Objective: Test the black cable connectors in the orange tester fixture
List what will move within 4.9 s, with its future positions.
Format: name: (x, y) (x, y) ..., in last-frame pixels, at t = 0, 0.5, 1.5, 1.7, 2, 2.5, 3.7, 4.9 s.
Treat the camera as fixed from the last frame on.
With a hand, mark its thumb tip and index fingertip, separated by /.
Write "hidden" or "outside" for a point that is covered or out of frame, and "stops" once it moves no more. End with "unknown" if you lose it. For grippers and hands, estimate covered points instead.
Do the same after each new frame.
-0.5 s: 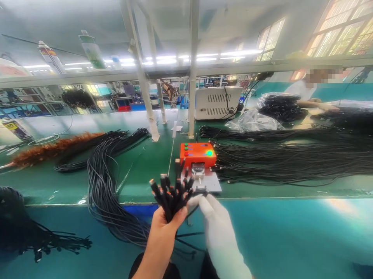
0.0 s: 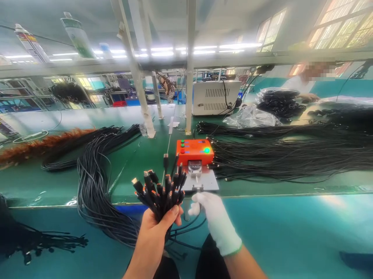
bundle of black cables: (161, 200) (164, 199) (162, 201) (163, 200) (159, 200) (166, 200) (159, 202) (153, 206)
black cable with connector: hidden hidden (199, 193) (198, 192) (198, 190) (205, 207) hidden hidden
left hand: (179, 205)/(181, 202) (182, 205)/(180, 209) (182, 206)/(181, 205) (183, 205)/(181, 204) (178, 204)/(179, 203) (183, 210)/(180, 222) (179, 204)/(179, 208) (172, 207)/(173, 206)
right hand: (196, 193)/(193, 200) (196, 190)/(192, 197) (200, 194)/(195, 202) (198, 192)/(192, 198) (198, 190)/(193, 196) (200, 210)/(201, 209) (197, 190)/(193, 197) (197, 195)/(199, 205)

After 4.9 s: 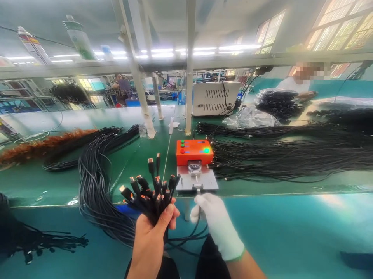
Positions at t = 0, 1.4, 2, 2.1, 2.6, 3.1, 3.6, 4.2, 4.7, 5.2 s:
bundle of black cables: (154, 204) (171, 200) (157, 202) (157, 201) (158, 199) (168, 199) (161, 198) (158, 200) (164, 197) (154, 200)
black cable with connector: hidden hidden hidden hidden hidden (195, 191) (198, 192) (197, 190) (203, 201) hidden
left hand: (172, 205)/(174, 204) (185, 208)/(185, 213) (173, 203)/(178, 217) (174, 203)/(178, 216) (175, 204)/(178, 211) (185, 209)/(185, 211) (180, 203)/(180, 213) (175, 203)/(179, 204) (179, 203)/(180, 219) (174, 199)/(178, 200)
right hand: (198, 194)/(199, 204) (200, 198)/(193, 190) (198, 194)/(193, 200) (198, 193)/(193, 198) (198, 190)/(194, 196) (199, 198)/(195, 188) (199, 193)/(196, 202) (198, 189)/(194, 196) (199, 203)/(199, 201) (201, 196)/(195, 202)

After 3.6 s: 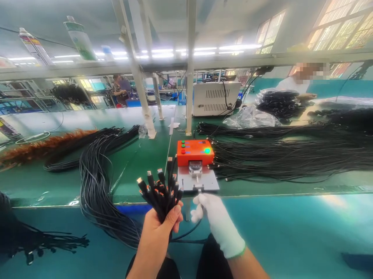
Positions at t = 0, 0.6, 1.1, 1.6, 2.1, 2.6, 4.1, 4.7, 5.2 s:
bundle of black cables: (162, 199) (160, 201) (165, 197) (155, 200) (159, 201) (162, 200) (160, 201) (166, 198) (154, 204)
black cable with connector: (199, 192) (198, 190) (204, 202) hidden hidden hidden hidden hidden hidden
black cable with connector: hidden hidden hidden (202, 202) (199, 192) (199, 191) hidden hidden hidden
black cable with connector: hidden hidden hidden hidden hidden hidden (199, 190) (205, 199) hidden
left hand: (181, 204)/(181, 214) (176, 204)/(180, 205) (180, 204)/(181, 220) (175, 200)/(179, 201) (179, 202)/(180, 202) (180, 203)/(182, 201) (178, 204)/(178, 200) (181, 205)/(181, 208) (173, 205)/(174, 203)
right hand: (200, 193)/(197, 202) (199, 190)/(195, 196) (200, 203)/(199, 202) (202, 196)/(196, 203) (199, 193)/(195, 198) (199, 190)/(195, 195) (197, 190)/(194, 197) (203, 199)/(204, 200) (203, 195)/(197, 201)

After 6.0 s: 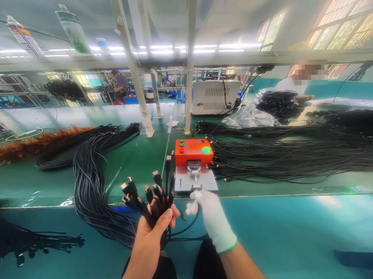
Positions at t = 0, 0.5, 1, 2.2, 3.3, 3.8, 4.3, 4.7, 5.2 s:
bundle of black cables: (154, 207) (160, 203) (158, 205) (158, 203) (155, 207) (157, 207) (160, 207) (163, 215) (149, 213)
black cable with connector: (196, 191) (206, 200) hidden hidden hidden hidden hidden hidden hidden
black cable with connector: hidden hidden hidden hidden (197, 194) (196, 192) (209, 200) hidden hidden
black cable with connector: hidden hidden hidden hidden (181, 165) (190, 172) (202, 174) (211, 191) (197, 193)
left hand: (172, 208)/(174, 208) (176, 208)/(177, 217) (175, 206)/(177, 202) (174, 202)/(176, 201) (174, 208)/(174, 205) (173, 207)/(176, 205) (178, 210)/(178, 208) (179, 215)/(181, 215) (169, 210)/(172, 208)
right hand: (195, 191)/(192, 197) (207, 201)/(209, 199) (193, 201)/(185, 202) (197, 191)/(192, 197) (199, 197)/(194, 202) (198, 192)/(192, 197) (205, 201)/(204, 209) (207, 192)/(200, 200) (196, 195)/(193, 200)

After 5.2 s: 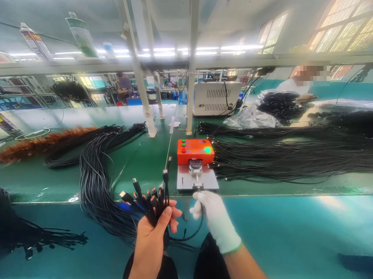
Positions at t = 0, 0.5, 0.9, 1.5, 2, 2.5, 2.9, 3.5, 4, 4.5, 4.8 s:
bundle of black cables: (153, 208) (154, 206) (161, 203) (160, 206) (160, 207) (158, 209) (165, 206) (154, 210) (160, 210) (163, 207) (167, 204)
black cable with connector: (198, 191) (198, 189) (205, 203) hidden hidden hidden hidden hidden hidden hidden hidden
black cable with connector: (166, 177) (167, 178) (178, 180) (208, 190) (199, 190) (198, 190) (212, 197) hidden hidden hidden hidden
black cable with connector: hidden hidden hidden (180, 166) (183, 168) (179, 168) (206, 180) (203, 192) (198, 190) (198, 189) (217, 202)
left hand: (172, 205)/(175, 204) (174, 204)/(177, 203) (177, 207)/(182, 207) (178, 205)/(181, 205) (177, 207)/(181, 207) (174, 208)/(179, 202) (180, 209)/(188, 213) (173, 208)/(179, 205) (177, 209)/(182, 209) (178, 208)/(181, 212) (181, 207)/(183, 211)
right hand: (198, 193)/(194, 197) (197, 191)/(194, 195) (203, 201)/(203, 210) (206, 191)/(201, 196) (199, 191)/(194, 195) (198, 189)/(193, 192) (209, 202)/(209, 205) (204, 193)/(197, 200) (200, 190)/(194, 196) (200, 189)/(194, 196) (210, 199)/(214, 211)

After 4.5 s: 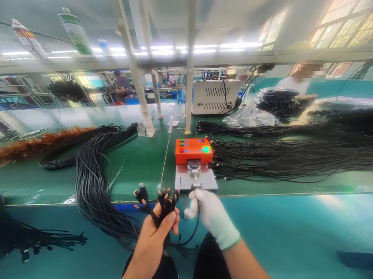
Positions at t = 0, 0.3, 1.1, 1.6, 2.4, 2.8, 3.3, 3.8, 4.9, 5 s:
bundle of black cables: (160, 209) (164, 205) (158, 203) (157, 205) (171, 203) (157, 200) (160, 199) (156, 200) (160, 203) (161, 201)
black cable with connector: (197, 190) (215, 203) hidden hidden hidden hidden hidden hidden hidden hidden
black cable with connector: hidden hidden hidden hidden (187, 196) (197, 192) (197, 190) (196, 191) hidden hidden
left hand: (176, 210)/(178, 213) (179, 209)/(181, 212) (172, 204)/(176, 207) (171, 204)/(175, 202) (183, 210)/(182, 212) (171, 202)/(170, 202) (172, 203)/(171, 204) (170, 201)/(173, 205) (174, 204)/(179, 210) (174, 203)/(179, 208)
right hand: (199, 190)/(192, 197) (209, 200)/(212, 212) (196, 193)/(193, 201) (196, 189)/(192, 196) (189, 200)/(183, 196) (198, 195)/(194, 201) (196, 190)/(193, 195) (195, 194)/(191, 200) (196, 192)/(192, 198) (196, 191)/(192, 196)

